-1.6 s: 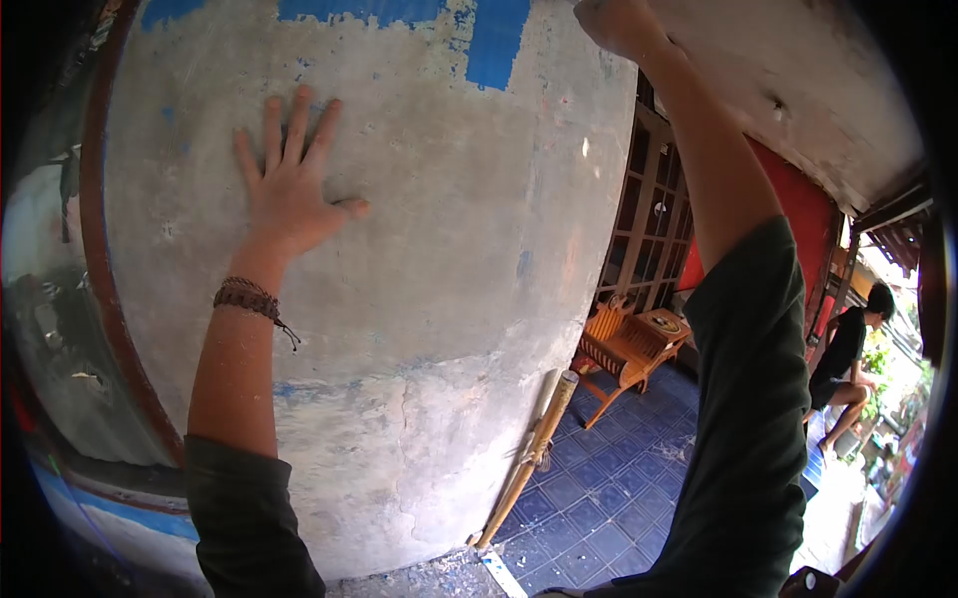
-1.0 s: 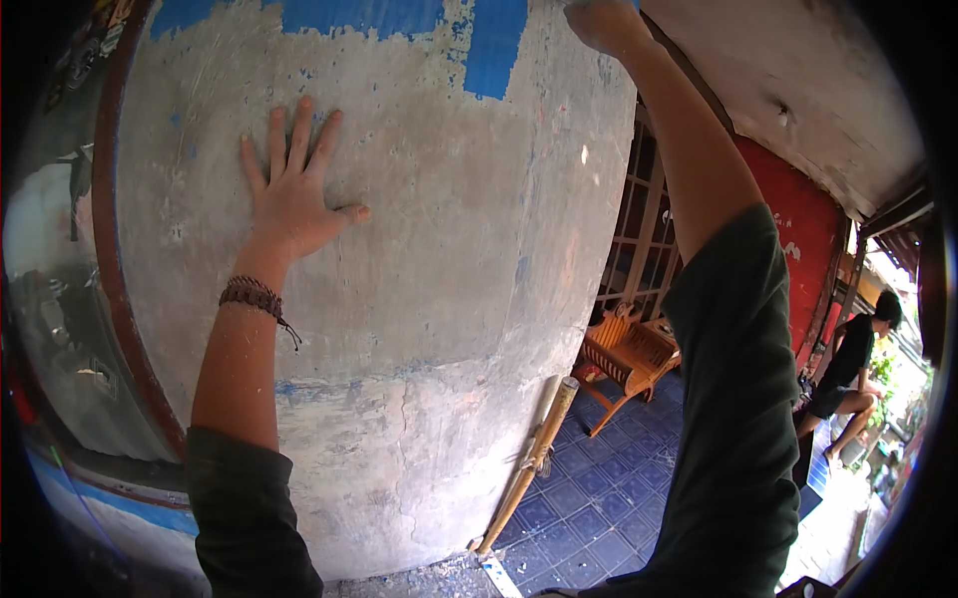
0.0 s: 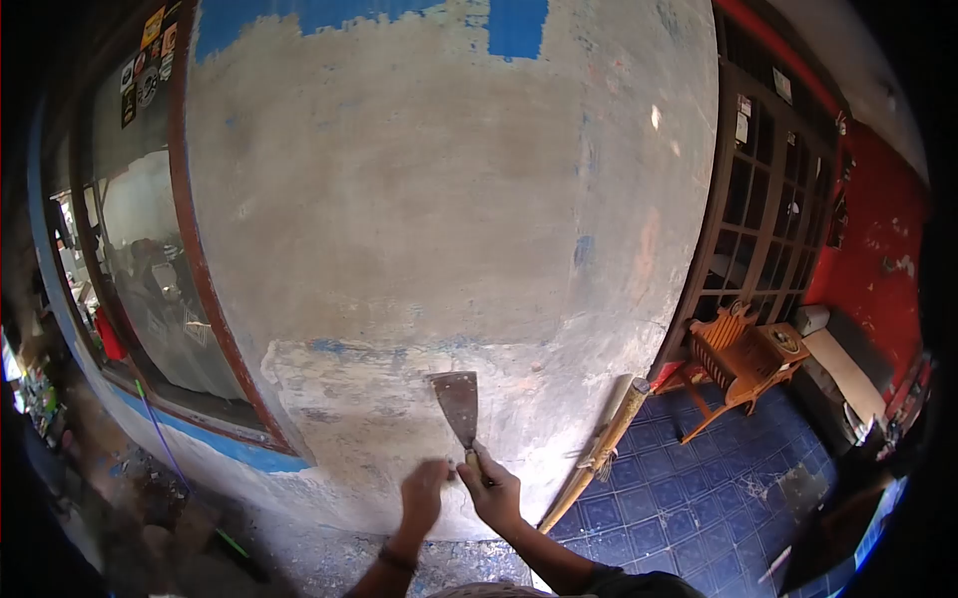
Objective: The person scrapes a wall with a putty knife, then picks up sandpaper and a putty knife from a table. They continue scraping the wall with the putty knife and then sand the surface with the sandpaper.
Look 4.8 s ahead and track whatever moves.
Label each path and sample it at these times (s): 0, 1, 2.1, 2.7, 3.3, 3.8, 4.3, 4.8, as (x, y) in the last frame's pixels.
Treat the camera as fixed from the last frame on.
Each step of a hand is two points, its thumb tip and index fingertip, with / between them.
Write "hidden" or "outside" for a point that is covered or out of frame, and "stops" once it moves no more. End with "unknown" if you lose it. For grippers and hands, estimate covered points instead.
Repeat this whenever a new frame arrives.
metal putty knife with wooden handle: (463, 423) (475, 214) (552, 97) (552, 92) (570, 87) (581, 36) (559, 52) (554, 14)
left hand: (443, 464)/(445, 462) (492, 271)/(466, 256) (559, 133)/(524, 106) (561, 126)/(524, 102) (574, 112)/(543, 93) (594, 72)/(549, 50) (569, 86)/(532, 69) (557, 46)/(527, 48)
right hand: (461, 467)/(474, 442) (628, 50)/(641, 27) (661, 66)/(675, 40) stops

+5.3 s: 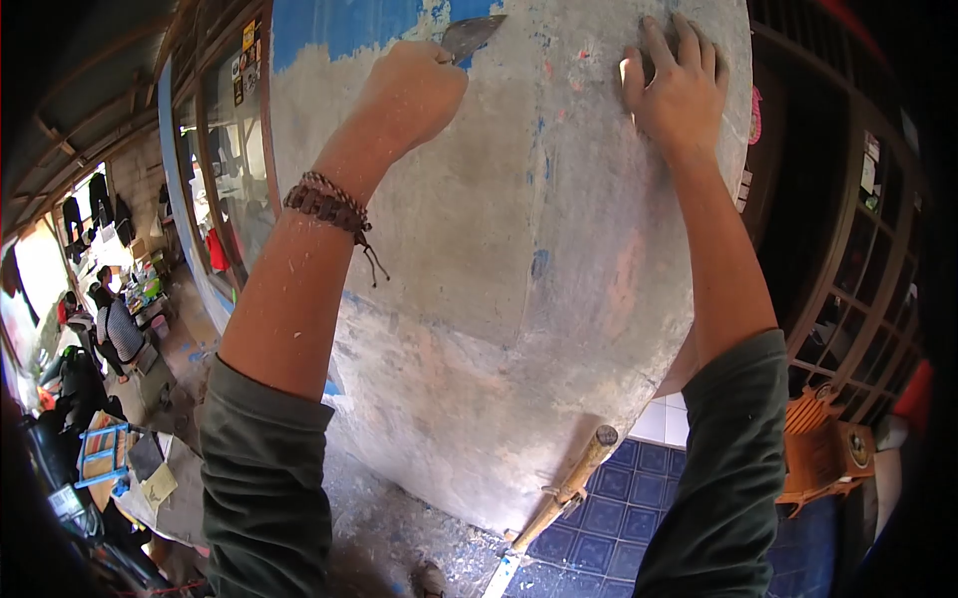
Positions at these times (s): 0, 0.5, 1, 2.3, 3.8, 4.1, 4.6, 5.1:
metal putty knife with wooden handle: (461, 42) (456, 11) (467, 9) (462, 8) hidden outside stops
left hand: (450, 68)/(444, 70) (449, 52)/(439, 46) (432, 30)/(423, 25) (453, 19)/(442, 16) outside/(442, 9) outside outside outside
right hand: (633, 48)/(648, 16) (631, 49)/(645, 18) (634, 47)/(647, 17) (635, 46)/(647, 15) (631, 48)/(644, 18) (636, 51)/(654, 14) (685, 23)/(747, 23) (689, 30)/(744, 25)

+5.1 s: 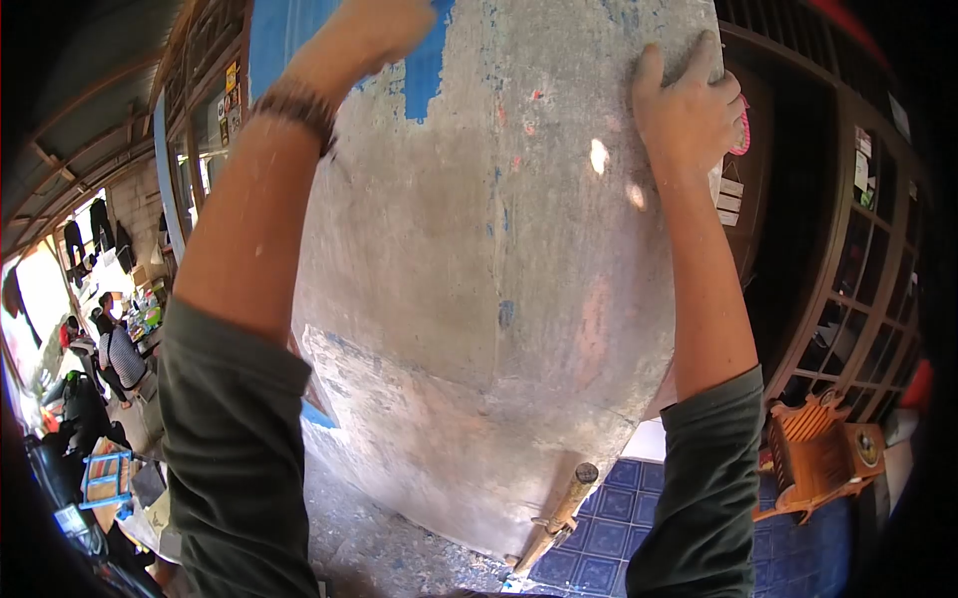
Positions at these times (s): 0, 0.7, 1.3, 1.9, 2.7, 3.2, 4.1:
metal putty knife with wooden handle: (418, 4) outside (410, 20) (401, 42) (407, 33) (412, 7) (409, 21)
left hand: (408, 19)/(384, 28) (413, 19)/(408, 18) (396, 28)/(384, 23) (392, 71)/(384, 59) (384, 65)/(386, 56) (398, 38)/(400, 31) (394, 44)/(399, 20)

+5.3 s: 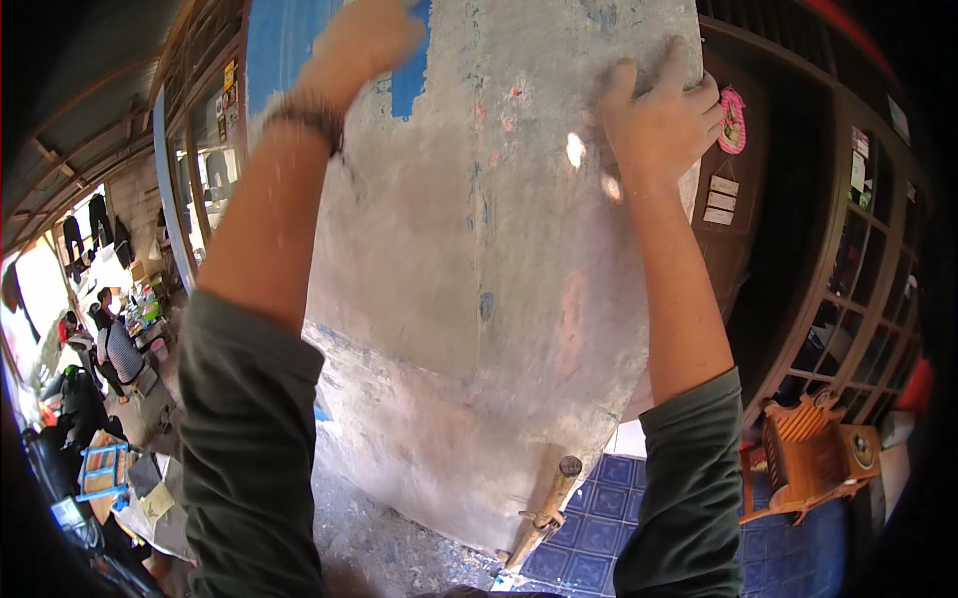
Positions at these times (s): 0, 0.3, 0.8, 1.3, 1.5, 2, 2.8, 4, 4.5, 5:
metal putty knife with wooden handle: (404, 11) (407, 8) (407, 25) (427, 48) (432, 50) (421, 205) (365, 180) (347, 167) (349, 164) (344, 172)
left hand: (391, 24)/(385, 26) (393, 30)/(390, 21) (395, 42)/(391, 27) (421, 95)/(410, 70) (430, 91)/(423, 66) (428, 255)/(409, 215) (352, 213)/(352, 204) (325, 188)/(330, 180) (342, 187)/(339, 175) (338, 199)/(338, 191)
right hand: (630, 64)/(681, 41) (632, 64)/(682, 41) (627, 60)/(678, 40) (625, 59)/(678, 37) (627, 59)/(678, 38) (627, 65)/(678, 42) (610, 81)/(664, 49) (599, 98)/(657, 61) (604, 99)/(657, 61) (609, 99)/(659, 60)

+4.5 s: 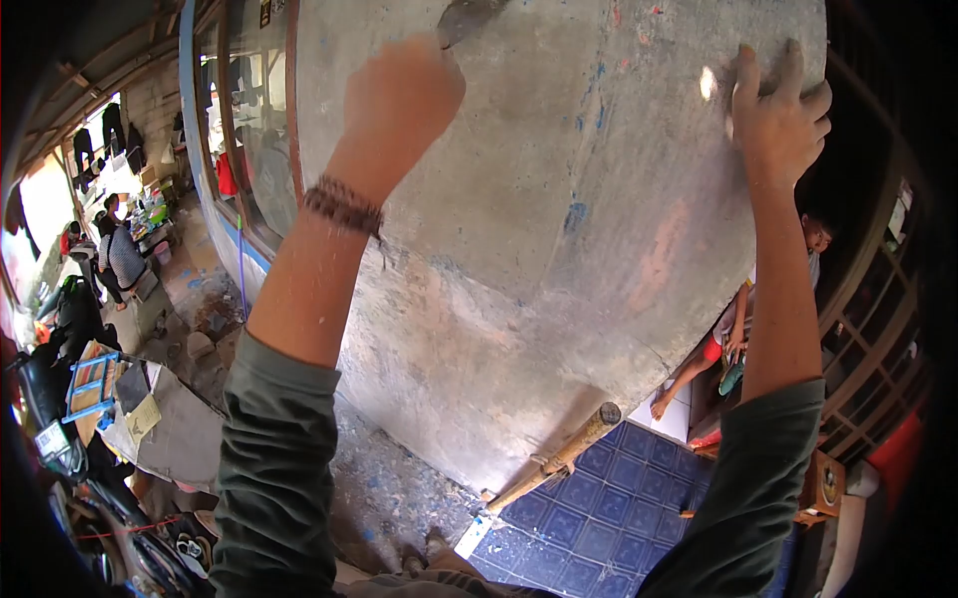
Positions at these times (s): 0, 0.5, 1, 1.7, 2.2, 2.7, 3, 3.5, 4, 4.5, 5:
metal putty knife with wooden handle: (457, 27) (448, 35) (459, 35) (458, 35) outside (470, 5) (466, 2) (467, 42) (480, 3) (480, 25) (474, 8)
left hand: (445, 48)/(437, 39) (436, 60)/(430, 57) (449, 64)/(441, 62) (440, 69)/(436, 61) (466, 2)/outside (453, 36)/(443, 28) (455, 27)/(448, 16) (453, 86)/(443, 70) (461, 38)/(452, 32) (457, 59)/(450, 51) (451, 41)/(443, 30)
right hand: (738, 50)/(789, 39) (743, 52)/(791, 39) (746, 55)/(794, 43) outside/(824, 12) outside/(823, 15) outside/(824, 16) outside/(819, 11) (789, 11)/(828, 28) (781, 0)/(824, 16) stops

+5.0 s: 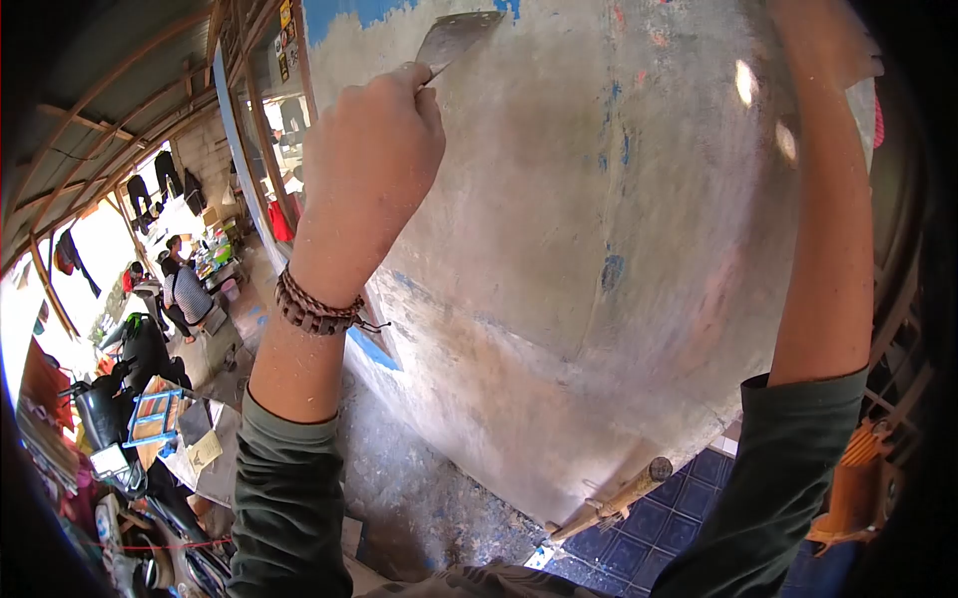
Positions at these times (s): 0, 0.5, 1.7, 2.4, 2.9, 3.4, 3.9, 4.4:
metal putty knife with wooden handle: (445, 48) (443, 62) (446, 85) (433, 66) (439, 65) (436, 49) (434, 49) (434, 4)
left hand: (425, 95)/(420, 81) (428, 105)/(423, 93) (440, 123)/(434, 106) (436, 111)/(423, 102) (437, 111)/(426, 106) (434, 86)/(421, 88) (432, 83)/(417, 73) (436, 39)/(421, 38)

